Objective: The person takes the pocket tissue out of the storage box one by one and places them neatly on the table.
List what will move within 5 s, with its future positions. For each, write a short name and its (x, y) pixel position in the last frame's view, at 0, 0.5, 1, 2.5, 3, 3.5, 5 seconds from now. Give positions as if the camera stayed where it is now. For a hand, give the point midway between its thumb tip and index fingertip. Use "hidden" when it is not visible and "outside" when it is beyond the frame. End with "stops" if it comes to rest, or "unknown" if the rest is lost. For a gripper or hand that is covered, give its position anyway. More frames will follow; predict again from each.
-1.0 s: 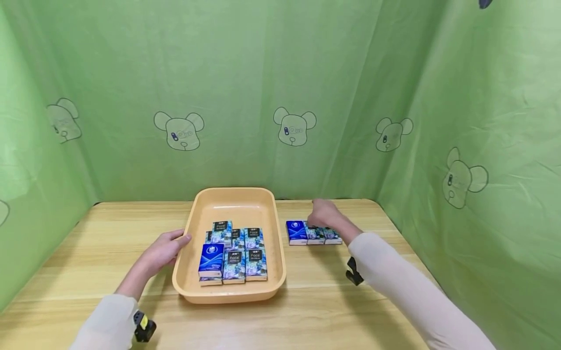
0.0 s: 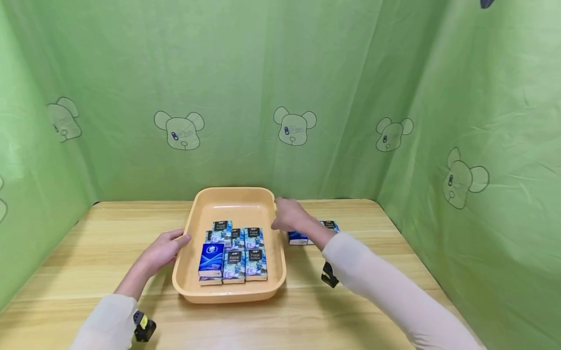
light blue floral tissue pack: (222, 232) (222, 232) (222, 232) (222, 232) (220, 232) (221, 231) (250, 209)
right hand: (288, 211) (274, 214) (259, 215) (238, 228) (238, 230) (239, 230) (266, 207)

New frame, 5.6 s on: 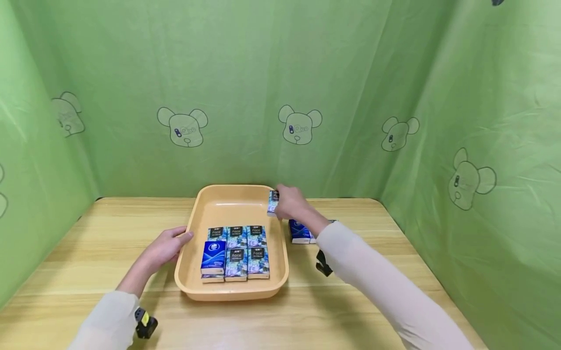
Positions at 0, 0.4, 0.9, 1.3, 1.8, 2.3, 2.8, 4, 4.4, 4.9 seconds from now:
light blue floral tissue pack: (277, 203) (298, 202) (320, 205) (339, 214) (351, 224) (352, 231) stops
right hand: (292, 201) (314, 199) (336, 203) (353, 209) (365, 219) (366, 227) (364, 225) stops

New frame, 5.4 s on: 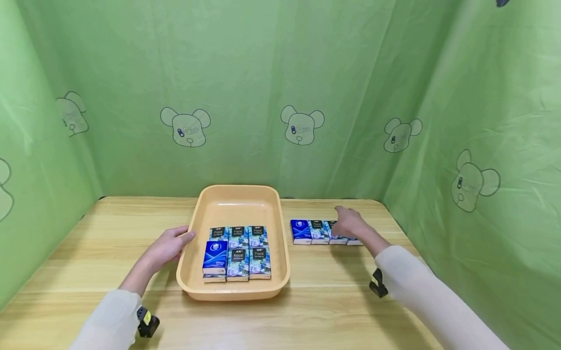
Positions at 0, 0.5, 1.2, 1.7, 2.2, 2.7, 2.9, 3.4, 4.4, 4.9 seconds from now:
right hand: (348, 219) (327, 216) (297, 218) (270, 227) (249, 232) (232, 242) (228, 248) (226, 254) (232, 254) (231, 257)

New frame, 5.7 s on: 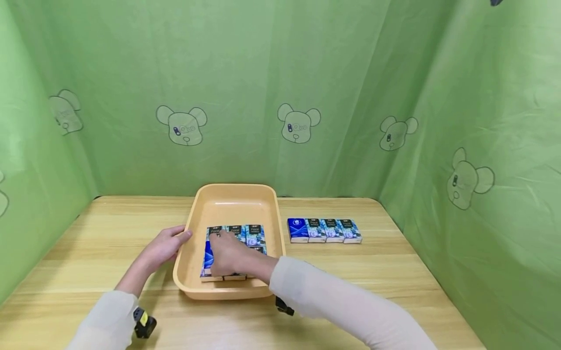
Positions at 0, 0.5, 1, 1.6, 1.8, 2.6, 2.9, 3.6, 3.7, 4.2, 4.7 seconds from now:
dark blue tissue pack: (215, 256) (217, 253) (221, 247) (244, 228) (252, 224) (294, 224) (299, 233) (305, 246) stops
right hand: (229, 254) (230, 251) (234, 245) (254, 226) (263, 222) (304, 223) (312, 233) (316, 244) stops

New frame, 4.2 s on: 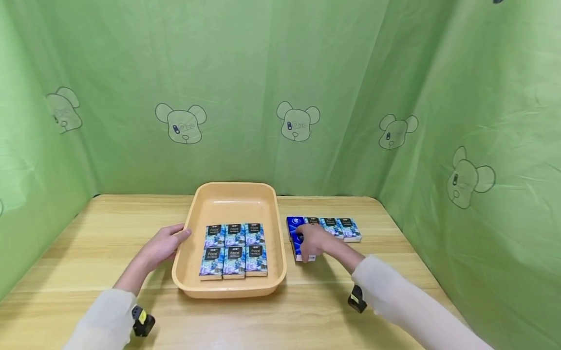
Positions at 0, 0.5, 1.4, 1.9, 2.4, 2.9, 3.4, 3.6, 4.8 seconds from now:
right hand: (314, 244) (313, 246) (314, 247) (313, 248) (307, 239) (301, 221) (283, 225) (276, 233) (267, 261)

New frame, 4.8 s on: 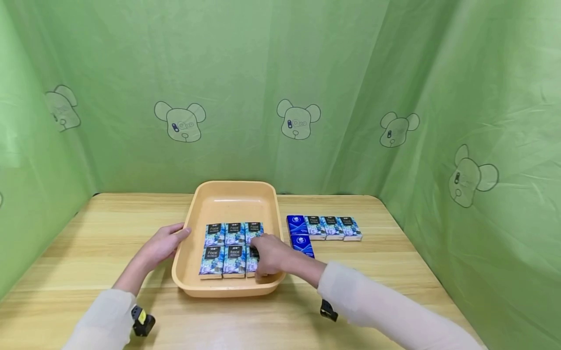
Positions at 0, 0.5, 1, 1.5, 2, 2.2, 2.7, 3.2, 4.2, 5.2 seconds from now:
light blue floral tissue pack: (256, 260) (257, 261) (258, 262) (258, 262) (257, 260) (258, 255) (263, 241) (276, 227) (317, 232) (324, 244)
right hand: (267, 261) (266, 261) (267, 262) (266, 262) (267, 258) (269, 254) (273, 240) (285, 225) (326, 230) (332, 243)

